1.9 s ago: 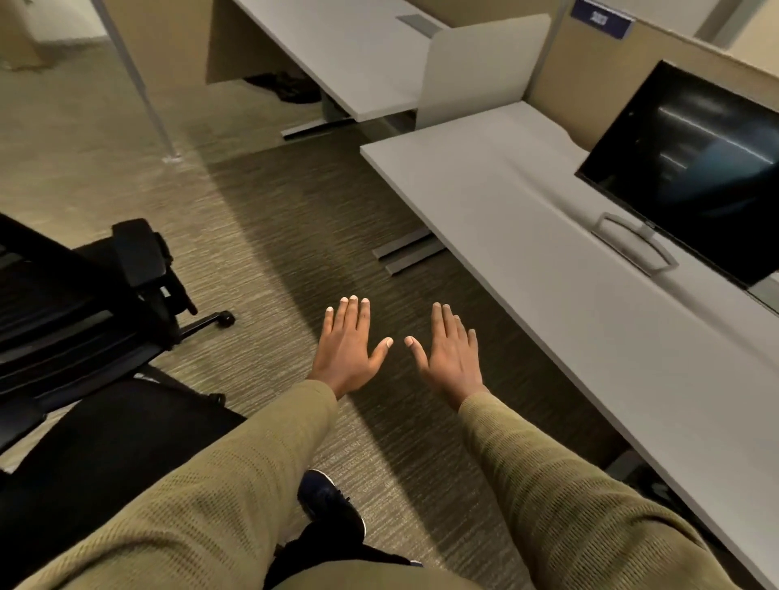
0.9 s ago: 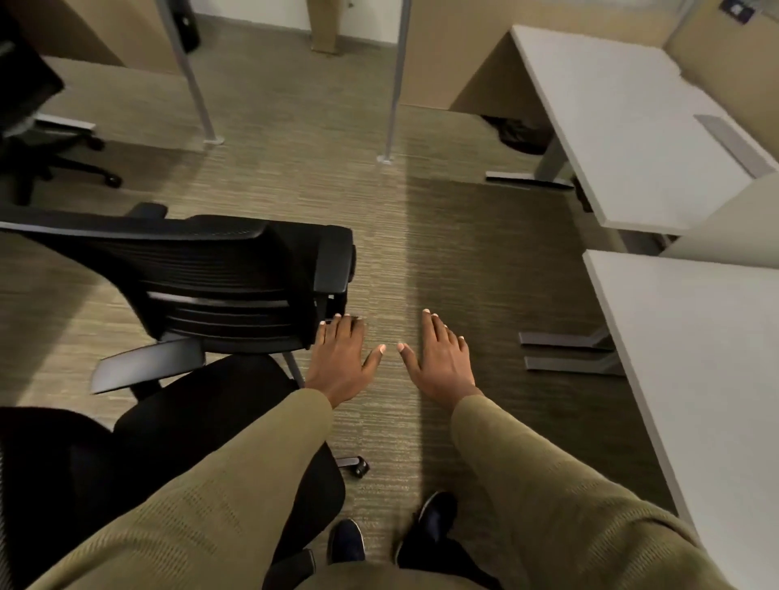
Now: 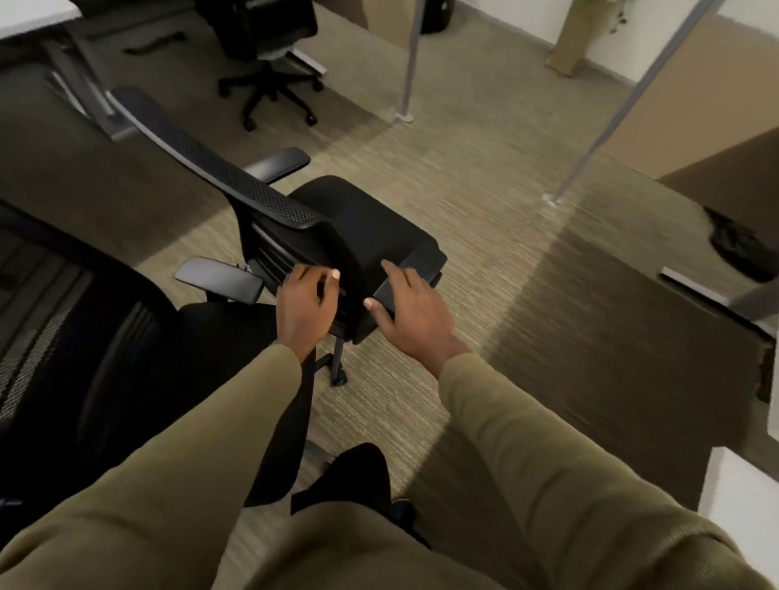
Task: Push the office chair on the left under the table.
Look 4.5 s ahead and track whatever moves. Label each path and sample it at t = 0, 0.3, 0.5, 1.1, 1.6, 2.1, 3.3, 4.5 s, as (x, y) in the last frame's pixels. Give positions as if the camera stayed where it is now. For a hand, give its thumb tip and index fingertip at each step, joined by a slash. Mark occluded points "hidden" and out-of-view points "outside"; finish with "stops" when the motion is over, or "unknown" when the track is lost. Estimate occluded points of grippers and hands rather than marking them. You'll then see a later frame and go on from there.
black mesh-back office chair: (323, 243) (314, 235) (303, 231) (298, 232) (306, 224) (352, 216) (556, 208) (703, 201)
left hand: (330, 271)/(330, 275) (254, 225)/(262, 228) (225, 191)/(223, 193) (203, 137)/(183, 141) (227, 122)/(178, 124) (304, 118)/(259, 120) (580, 105)/(538, 99) outside/(764, 127)
right hand: (366, 298)/(383, 260) (317, 260)/(329, 210) (278, 240)/(279, 185) (246, 215)/(251, 159) (266, 208)/(272, 159) (347, 196)/(348, 152) (597, 168)/(610, 140) outside

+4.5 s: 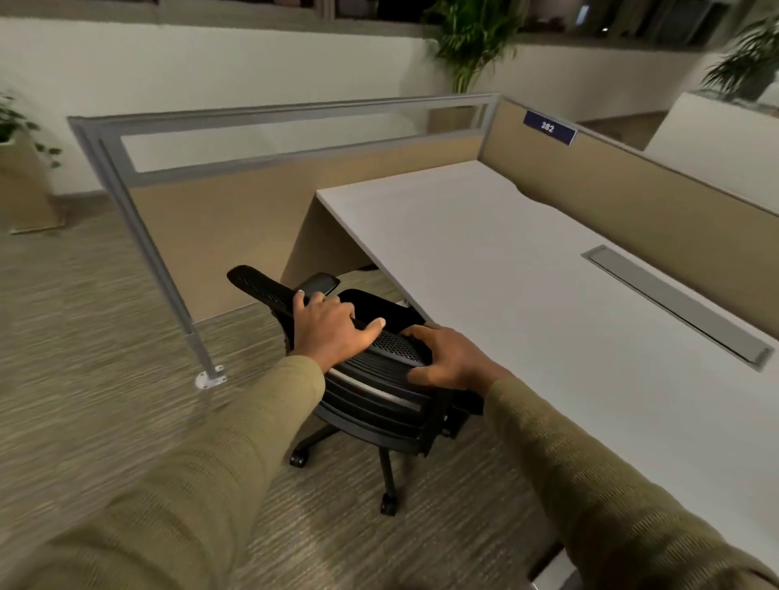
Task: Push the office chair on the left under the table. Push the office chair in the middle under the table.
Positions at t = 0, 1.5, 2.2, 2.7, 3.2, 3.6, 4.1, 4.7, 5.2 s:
black mesh-back office chair: (365, 371) (351, 291) (410, 440) stops
left hand: (383, 320)/(350, 328) (358, 230)/(347, 246) (327, 480)/(344, 420) outside outside unknown
right hand: (403, 373)/(399, 332) (385, 291)/(413, 273) (359, 528)/(416, 505) outside outside unknown

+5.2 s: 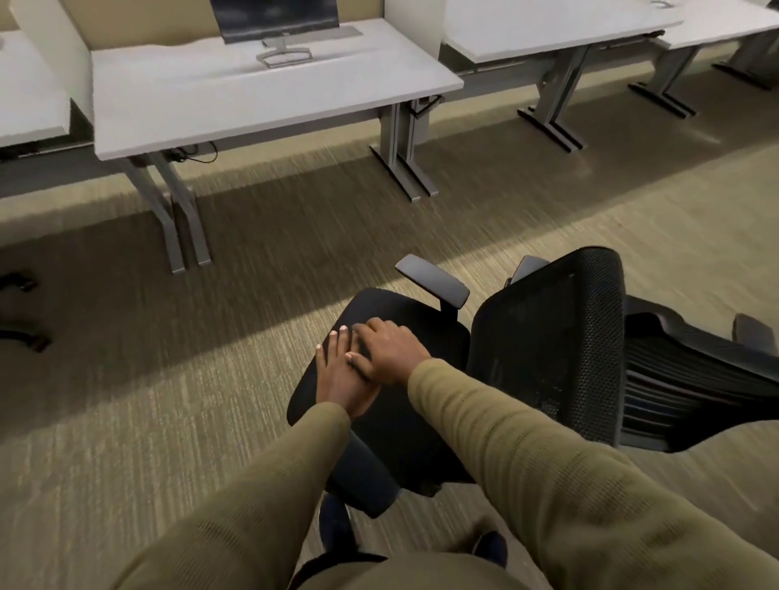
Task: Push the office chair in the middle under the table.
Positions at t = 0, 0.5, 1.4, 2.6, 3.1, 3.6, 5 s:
black mesh-back office chair: (487, 371) (476, 379) (467, 362) (315, 292) (277, 255) (260, 209) (257, 171)
left hand: (380, 363)/(354, 324) (528, 353)/(502, 332) (607, 384)/(566, 335) (290, 283)/(259, 236) (242, 216)/(209, 174) (224, 153)/(197, 138) (207, 89)/(197, 96)
right hand: (348, 353)/(356, 325) (490, 340)/(486, 330) (529, 292)/(535, 307) (304, 229)/(330, 249) (259, 174)/(286, 194) (242, 123)/(264, 140) (229, 72)/(245, 87)

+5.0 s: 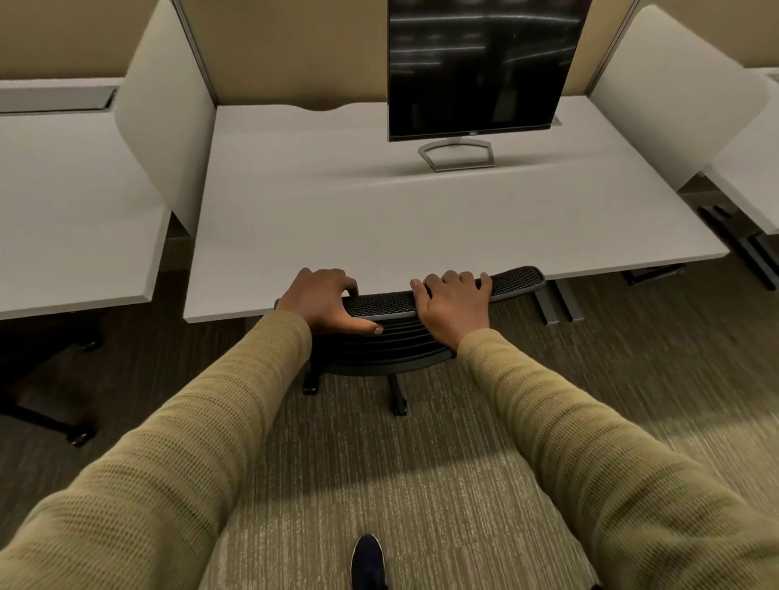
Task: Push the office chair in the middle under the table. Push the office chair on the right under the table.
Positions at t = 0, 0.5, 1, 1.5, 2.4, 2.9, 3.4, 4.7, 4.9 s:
left hand: (382, 327)/(354, 301) (387, 334)/(356, 308) (425, 441)/(404, 374) outside outside unknown
right hand: (419, 282)/(431, 289) (423, 301)/(434, 287) (452, 450)/(472, 397) outside outside unknown

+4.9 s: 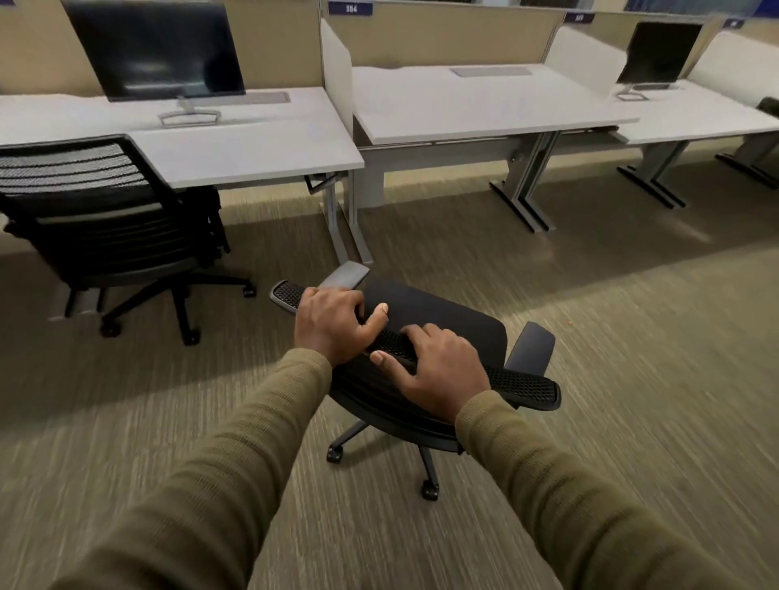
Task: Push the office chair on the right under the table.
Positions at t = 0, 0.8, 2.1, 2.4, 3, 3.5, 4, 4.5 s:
black mesh-back office chair: (414, 365) (453, 234) (455, 141) (467, 136) (477, 125) stops
left hand: (386, 301)/(357, 319) (421, 184)/(402, 201) (451, 106)/(429, 119) (464, 100)/(439, 117) (472, 91)/(448, 107) (475, 93)/(451, 110) (463, 109)/(448, 92) (412, 134)/(389, 116)
right hand: (378, 347)/(407, 338) (427, 204)/(438, 208) (465, 108)/(471, 118) (480, 100)/(488, 114) (486, 91)/(493, 103) (491, 90)/(496, 103) (475, 103)/(479, 97) (418, 128)/(423, 103)

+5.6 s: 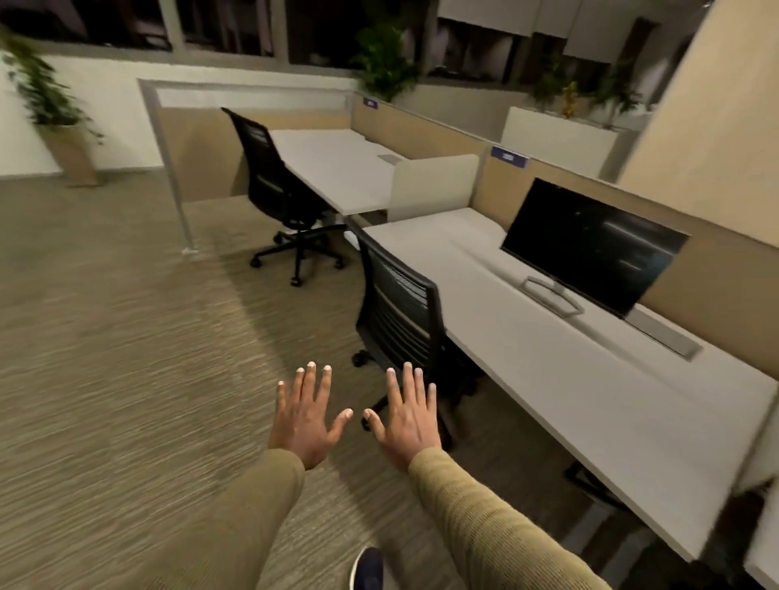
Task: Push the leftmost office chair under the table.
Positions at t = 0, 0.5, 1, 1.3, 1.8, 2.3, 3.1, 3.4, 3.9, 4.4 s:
left hand: (345, 405)/(321, 364) (287, 314)/(262, 292) (244, 269)/(221, 252) (207, 241)/(188, 224) (182, 213)/(164, 200) (192, 176)/(176, 166) (187, 144)/(178, 134) (193, 132)/(187, 123) (221, 109)/(219, 100) (239, 108)/(240, 113)
right hand: (362, 405)/(389, 365) (298, 313)/(316, 286) (251, 266)/(266, 246) (214, 232)/(231, 216) (189, 208)/(202, 192) (201, 177)/(210, 166) (189, 141)/(200, 132) (194, 125)/(205, 118) (223, 108)/(235, 103) (244, 115)/(255, 128)

